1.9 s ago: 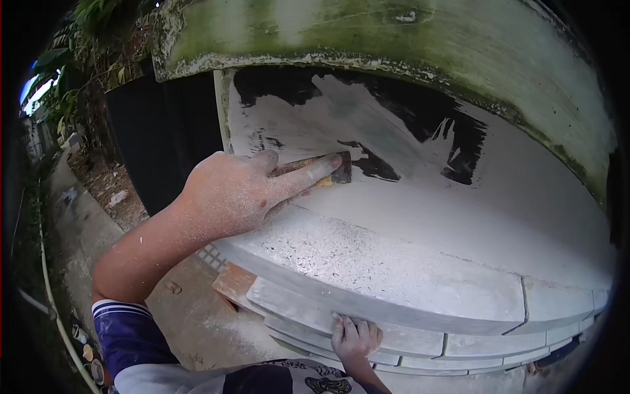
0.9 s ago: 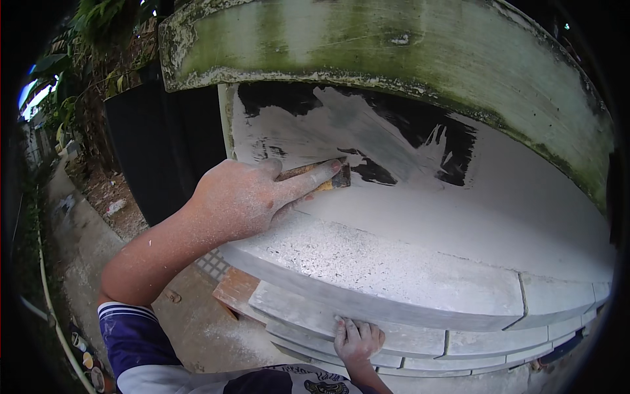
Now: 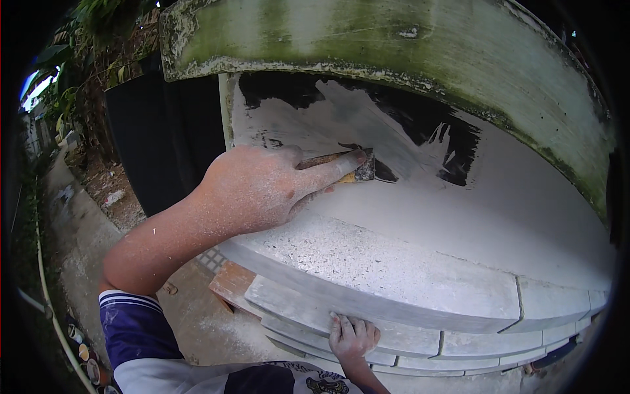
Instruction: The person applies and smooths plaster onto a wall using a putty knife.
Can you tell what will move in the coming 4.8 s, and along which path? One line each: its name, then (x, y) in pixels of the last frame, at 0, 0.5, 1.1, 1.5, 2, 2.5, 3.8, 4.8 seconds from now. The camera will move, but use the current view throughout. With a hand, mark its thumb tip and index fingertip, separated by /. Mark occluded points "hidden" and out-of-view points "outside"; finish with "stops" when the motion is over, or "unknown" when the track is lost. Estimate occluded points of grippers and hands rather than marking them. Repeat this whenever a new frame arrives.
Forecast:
small metal putty knife: (346, 167) (321, 170) (312, 170) (306, 172) (309, 173) (324, 167) (329, 180) (321, 168)
left hand: (310, 194)/(348, 160) (291, 194)/(323, 158) (289, 194)/(318, 161) (278, 198)/(307, 163) (285, 197)/(318, 161) (289, 190)/(324, 156) (296, 204)/(338, 173) (293, 191)/(326, 157)

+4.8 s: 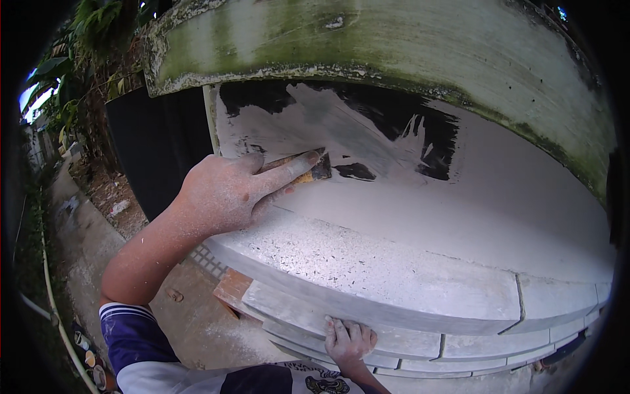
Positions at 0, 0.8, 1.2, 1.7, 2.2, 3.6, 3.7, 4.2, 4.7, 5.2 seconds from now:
small metal putty knife: (305, 168) (310, 177) (306, 181) (302, 184) (311, 192) (318, 186) (317, 190) (320, 182) (323, 182) (304, 184)
left hand: (279, 192)/(309, 158) (284, 203)/(317, 168) (277, 204)/(312, 171) (280, 208)/(312, 175) (287, 215)/(316, 184) (289, 211)/(326, 177) (285, 214)/(321, 182) (291, 209)/(327, 174) (289, 209)/(328, 173) (282, 208)/(317, 176)

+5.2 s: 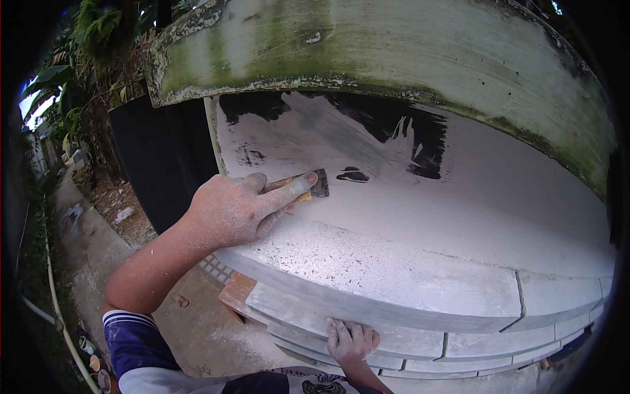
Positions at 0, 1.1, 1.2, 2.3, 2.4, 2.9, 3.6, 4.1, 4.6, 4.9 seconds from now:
small metal putty knife: (304, 187) (350, 184) (344, 185) (321, 188) (351, 184) (329, 189) (338, 188) (329, 188) (358, 193) (319, 186)
left hand: (283, 210)/(316, 179) (301, 211)/(345, 181) (299, 212)/(341, 182) (291, 211)/(327, 178) (306, 211)/(349, 180) (301, 214)/(335, 182) (300, 213)/(346, 186) (292, 210)/(330, 186) (305, 213)/(359, 190) (283, 207)/(327, 180)

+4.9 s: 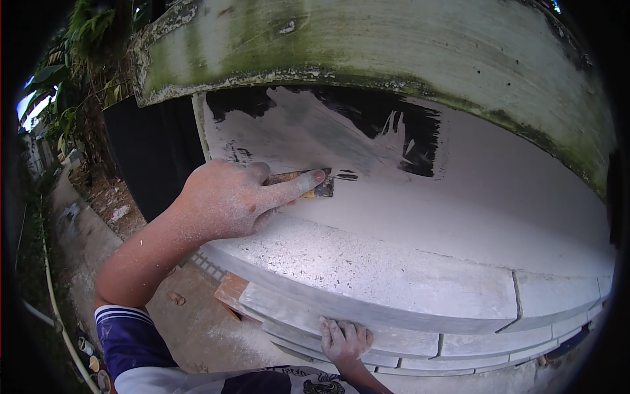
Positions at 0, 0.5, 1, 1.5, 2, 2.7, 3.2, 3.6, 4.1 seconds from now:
small metal putty knife: (308, 183) (318, 186) (319, 186) (295, 183) (297, 185) (306, 194) (308, 189) (310, 193) (296, 187)

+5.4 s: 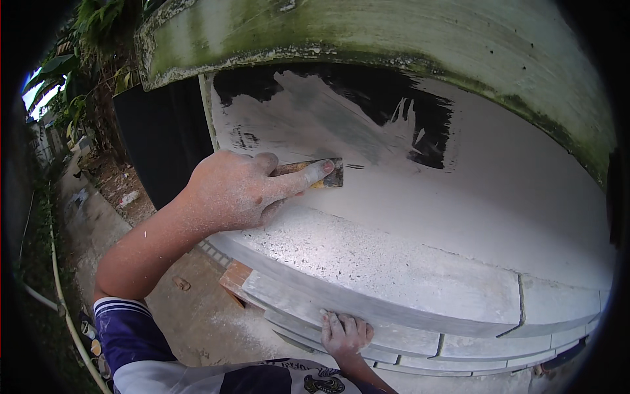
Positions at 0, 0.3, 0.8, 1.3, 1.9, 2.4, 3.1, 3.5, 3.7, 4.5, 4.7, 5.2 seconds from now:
small metal putty knife: (317, 174) (316, 179) (323, 179) (327, 181) (314, 185) (328, 180) (315, 180) (314, 181) (326, 186) (363, 189) (325, 181) (356, 189)
left hand: (282, 197)/(326, 169) (284, 202)/(330, 175) (280, 203)/(331, 173) (290, 205)/(336, 177) (286, 208)/(324, 180) (291, 203)/(338, 177) (286, 204)/(333, 177) (285, 206)/(331, 176) (292, 209)/(334, 180) (311, 211)/(361, 189) (298, 206)/(337, 176) (317, 214)/(363, 184)

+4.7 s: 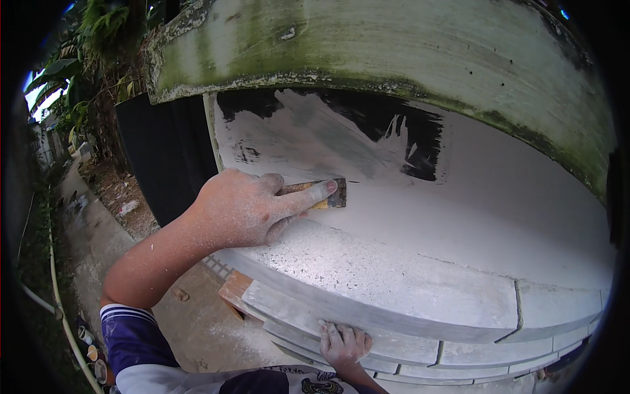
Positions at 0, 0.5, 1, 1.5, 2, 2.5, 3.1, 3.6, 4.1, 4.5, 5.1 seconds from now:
small metal putty knife: (321, 194) (352, 201) (330, 199) (328, 196) (338, 197) (307, 197) (317, 192) (349, 195) (318, 196) (221, 211) (257, 306)
left hand: (295, 218)/(333, 189) (314, 225)/(358, 196) (299, 222)/(339, 193) (294, 219)/(340, 191) (291, 219)/(344, 192) (280, 218)/(320, 189) (278, 217)/(323, 187) (298, 221)/(351, 194) (283, 222)/(316, 188) (219, 229)/(219, 192) (255, 320)/(255, 295)

